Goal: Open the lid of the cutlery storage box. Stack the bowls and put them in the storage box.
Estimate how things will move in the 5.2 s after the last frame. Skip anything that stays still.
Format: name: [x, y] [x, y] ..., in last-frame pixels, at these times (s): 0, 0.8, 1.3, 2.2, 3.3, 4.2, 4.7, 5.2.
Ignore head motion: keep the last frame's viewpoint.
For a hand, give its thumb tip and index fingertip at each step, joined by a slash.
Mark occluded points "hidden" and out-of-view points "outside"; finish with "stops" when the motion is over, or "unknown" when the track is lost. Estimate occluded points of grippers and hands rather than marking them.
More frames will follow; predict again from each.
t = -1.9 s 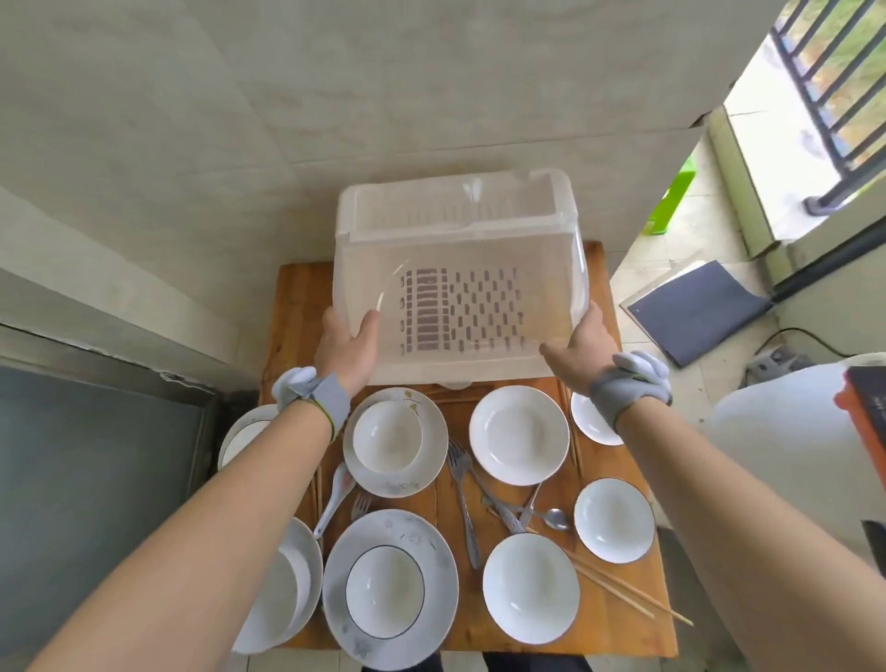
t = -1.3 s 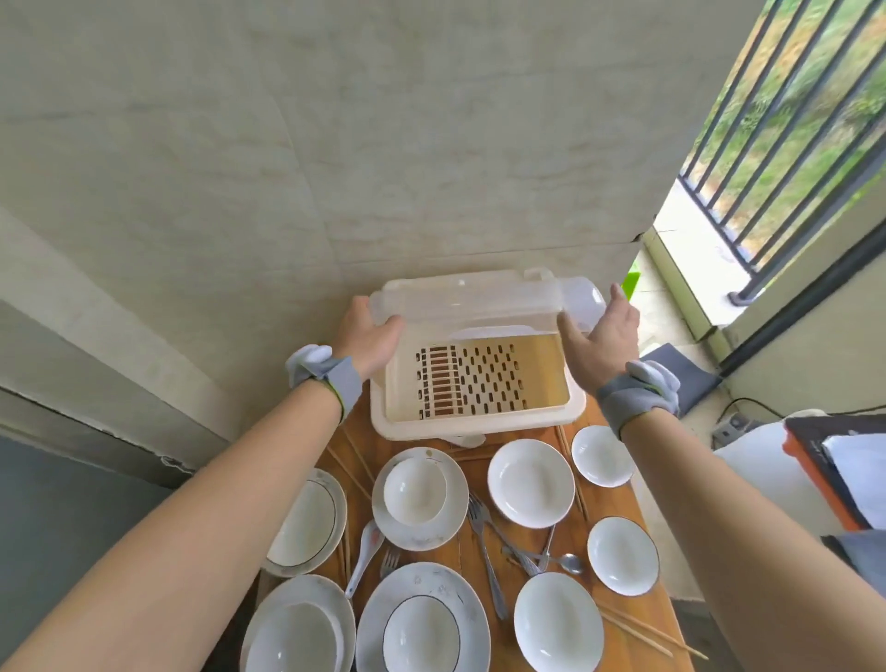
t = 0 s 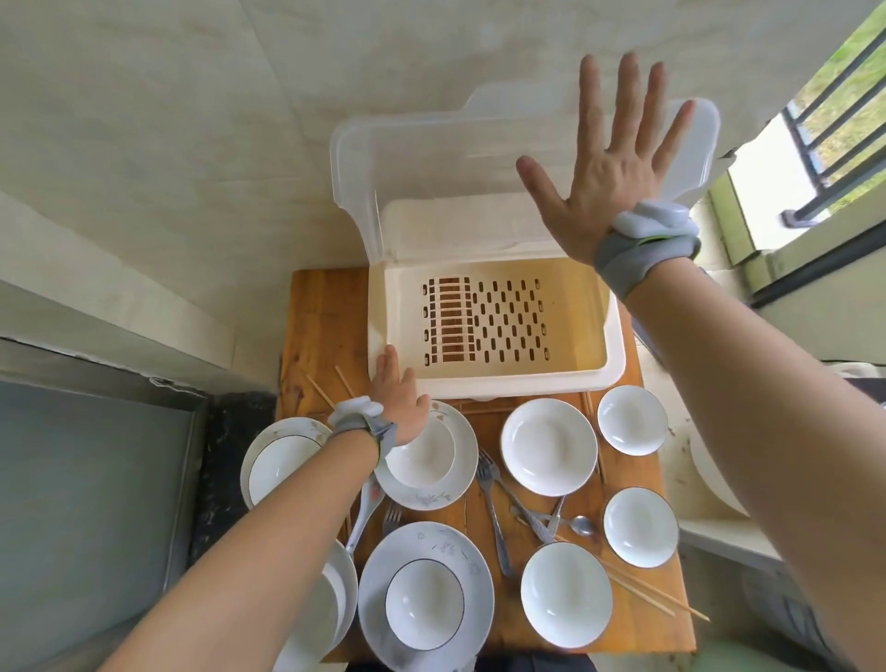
translucent storage box lid: [519, 159] [476, 267] stops
small dark-rimmed white bowl: [424, 604] [424, 604] [422, 606] [421, 463] [425, 461] [426, 458] [543, 565] [566, 596]
left hand: [425, 387]/[407, 372] [349, 442]/[343, 474] [328, 554]/[333, 534] [385, 462]/[381, 479] [539, 537]/[535, 551] [430, 493]/[444, 488] [510, 535]/[498, 540] [528, 575]/[512, 551]
right hand: [529, 153]/[597, 64] [467, 419]/[480, 430] [453, 579]/[445, 566] [452, 476]/[456, 442] [604, 576]/[603, 563] [602, 585]/[600, 573] [615, 579]/[593, 574] [599, 604]/[626, 564]

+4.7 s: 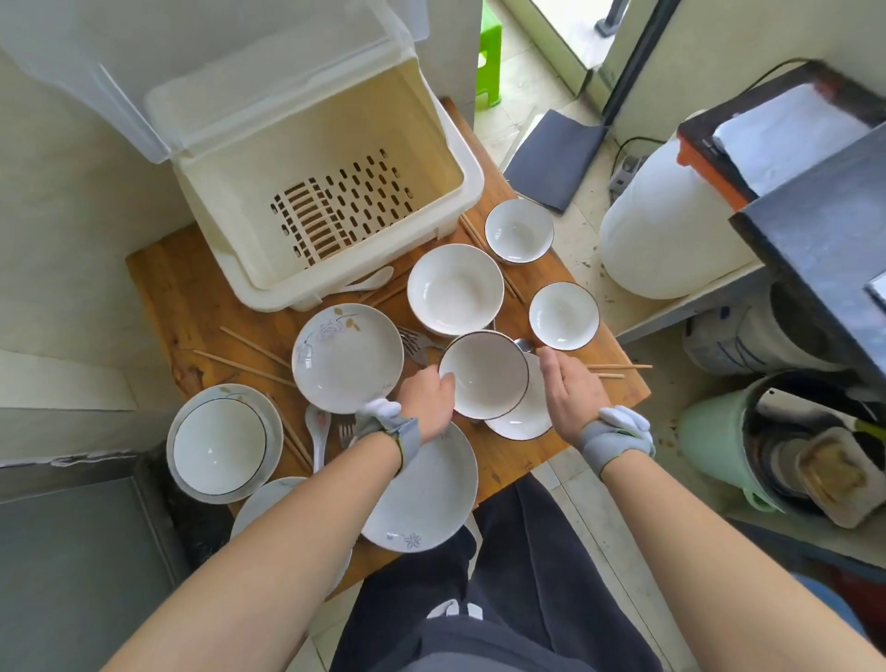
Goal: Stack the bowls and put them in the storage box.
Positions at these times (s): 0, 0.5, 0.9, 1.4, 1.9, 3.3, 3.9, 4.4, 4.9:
small dark-rimmed white bowl: [483, 374] [519, 394] [518, 394] [521, 392] [521, 392] [521, 392] hidden hidden hidden
small dark-rimmed white bowl: [563, 316] [563, 316] [563, 316] [563, 316] [571, 271] [535, 240] [520, 399] stops
left hand: [448, 369]/[444, 385] [483, 399]/[464, 392] [474, 398]/[455, 389] [528, 279]/[524, 311] [524, 247]/[535, 274] [494, 243]/[503, 247] [490, 418]/[495, 420] [508, 421]/[502, 414] [505, 412]/[489, 402]
right hand: [546, 349]/[533, 364] [552, 389]/[561, 346] [543, 388]/[553, 366] [599, 314]/[621, 314] [608, 280]/[597, 280] [566, 243]/[556, 228] [551, 395]/[542, 375] [554, 381]/[541, 354] [549, 383]/[535, 346]

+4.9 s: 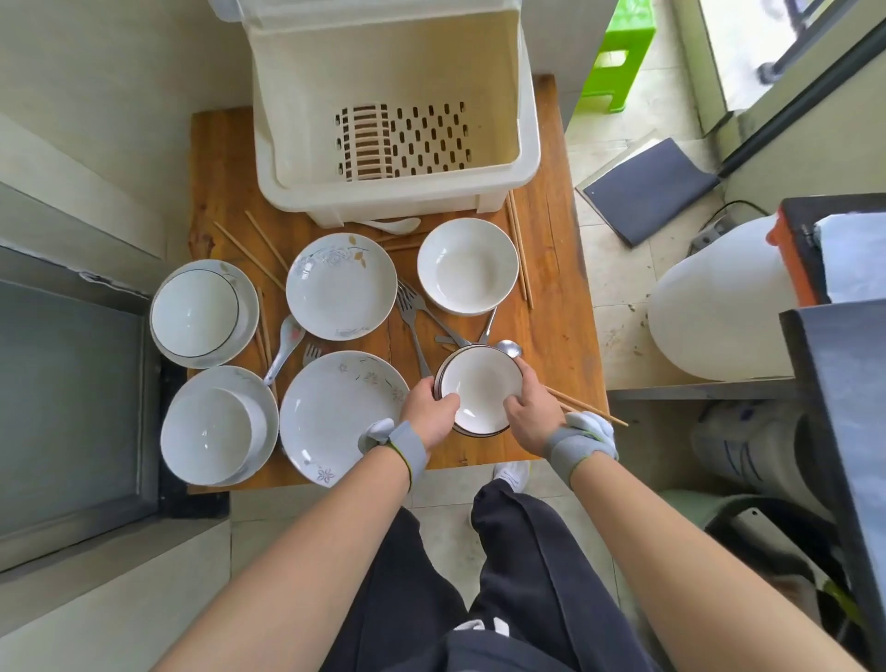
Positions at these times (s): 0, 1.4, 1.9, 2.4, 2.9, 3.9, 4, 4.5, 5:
small dark-rimmed white bowl: [480, 389] [473, 355] [395, 174] [388, 108] [439, 78] [457, 59] stops
left hand: [455, 399]/[448, 384] [445, 380]/[446, 350] [364, 200]/[363, 156] [357, 133]/[367, 104] [409, 92]/[419, 91] [340, 66]/[364, 90] [312, 86]/[337, 108] [254, 296]/[275, 306] [190, 398]/[193, 370]
right hand: [512, 392]/[517, 353] [506, 351]/[503, 302] [443, 174]/[445, 133] [427, 111]/[434, 100] [469, 87]/[475, 95] [461, 89]/[472, 87] [442, 108]/[443, 108] [358, 280]/[351, 276] [314, 374]/[309, 372]

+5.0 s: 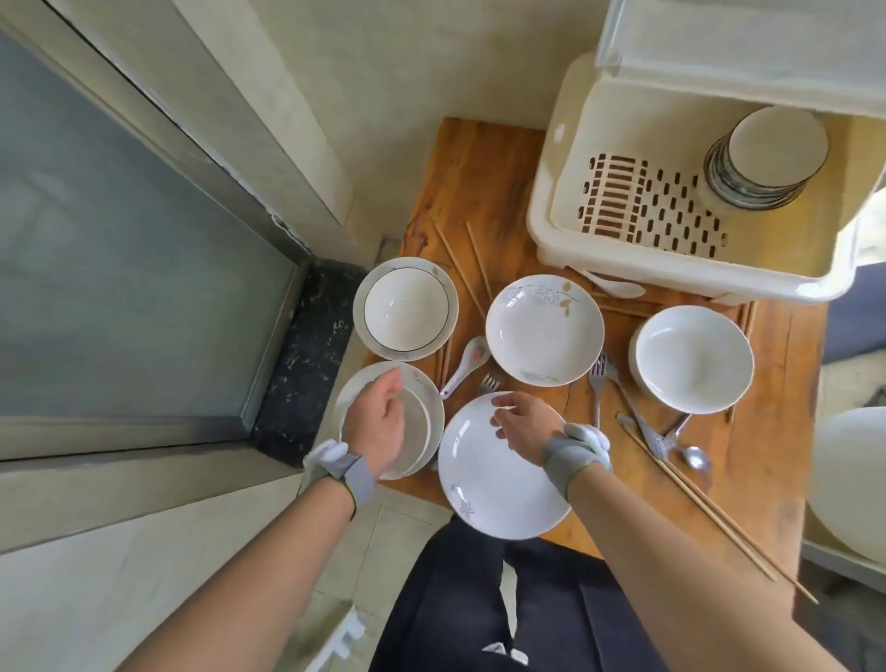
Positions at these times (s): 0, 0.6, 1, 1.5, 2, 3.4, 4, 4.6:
large dark-rimmed white bowl: [406, 309] [406, 309] [408, 310] [424, 289] [525, 420] [592, 467] [644, 499] [659, 500]
white floral plate: [406, 309] [406, 309] [404, 307] [424, 278] [522, 402] [517, 473] stops
white floral plate: [544, 330] [544, 330] [544, 330] [544, 330] [544, 330] [544, 330] [544, 330] [555, 380]
left hand: [393, 395]/[399, 367] [373, 329]/[351, 307] [375, 314]/[362, 286] [383, 287]/[370, 241] [477, 420]/[482, 390] [552, 399]/[528, 386] [519, 365]/[509, 357] [498, 401]/[503, 399]
right hand: [500, 411]/[488, 403] [453, 352]/[471, 341] [431, 320]/[450, 300] [454, 310]/[494, 285] [557, 447]/[584, 416] [639, 497]/[626, 510] [678, 539]/[664, 543] [625, 428]/[638, 418]

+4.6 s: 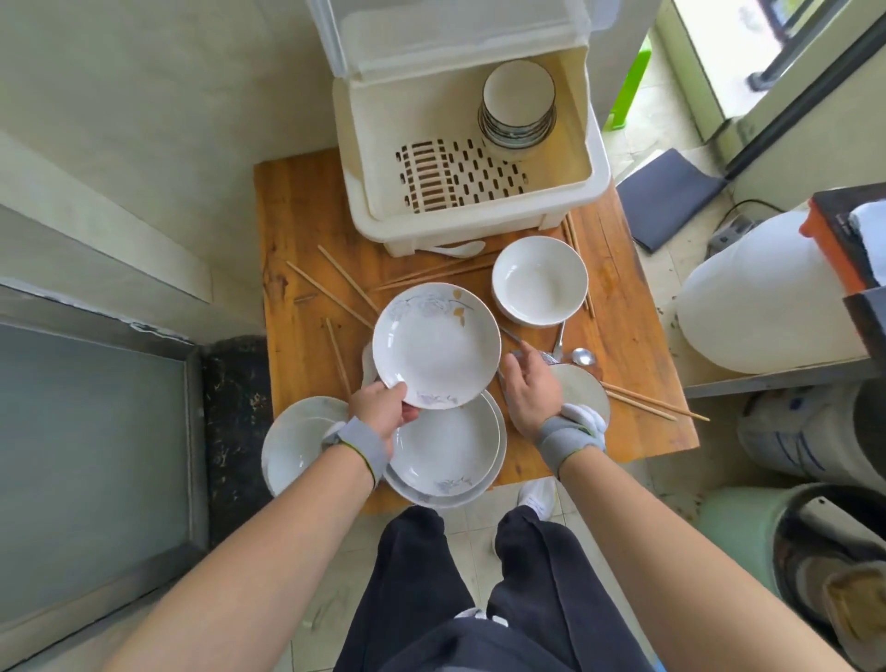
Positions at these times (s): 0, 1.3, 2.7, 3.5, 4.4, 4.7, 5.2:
large dark-rimmed white bowl: [577, 395] [577, 395] [577, 395] [577, 395] [564, 405] [567, 390] [470, 416]
white floral plate: [436, 345] [413, 450] [413, 450] hidden hidden hidden hidden
large plain white bowl: [302, 450] [302, 450] [332, 441] [442, 446] [452, 435] [454, 433] [442, 441]
white floral plate: [310, 436] [310, 436] [328, 425] [438, 430] [442, 440] stops
left hand: [402, 387]/[407, 383] [354, 437]/[353, 470] [293, 445]/[259, 439] [408, 449]/[383, 429] [407, 436]/[408, 427] [417, 434]/[419, 418] [385, 389]/[429, 415]
right hand: [507, 356]/[518, 344] [444, 399]/[450, 381] [378, 420]/[382, 397] [483, 435]/[483, 414] [567, 429]/[591, 442] [583, 439]/[580, 429] [513, 417]/[514, 427]

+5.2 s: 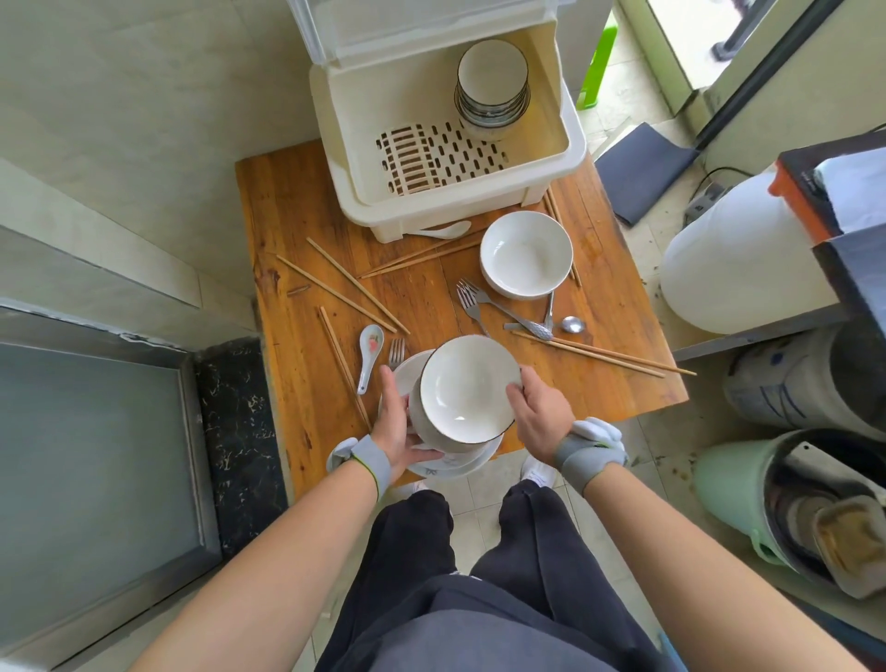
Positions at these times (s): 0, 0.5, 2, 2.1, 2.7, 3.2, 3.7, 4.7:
large dark-rimmed white bowl: [471, 388] [453, 407] [523, 247] [524, 248] [520, 257] [444, 377] [439, 414] [440, 417]
left hand: [387, 367]/[431, 391] [419, 425]/[427, 398] [494, 264]/[487, 271] [492, 266]/[484, 270] [487, 279]/[486, 254] [404, 407]/[409, 383] [405, 442]/[406, 418] [416, 435]/[406, 414]
right hand: [512, 383]/[514, 393] [498, 397]/[503, 418] [557, 246]/[560, 239] [556, 247]/[564, 227] [555, 255]/[556, 235] [483, 373]/[484, 361] [473, 408]/[472, 393] [468, 412]/[476, 377]

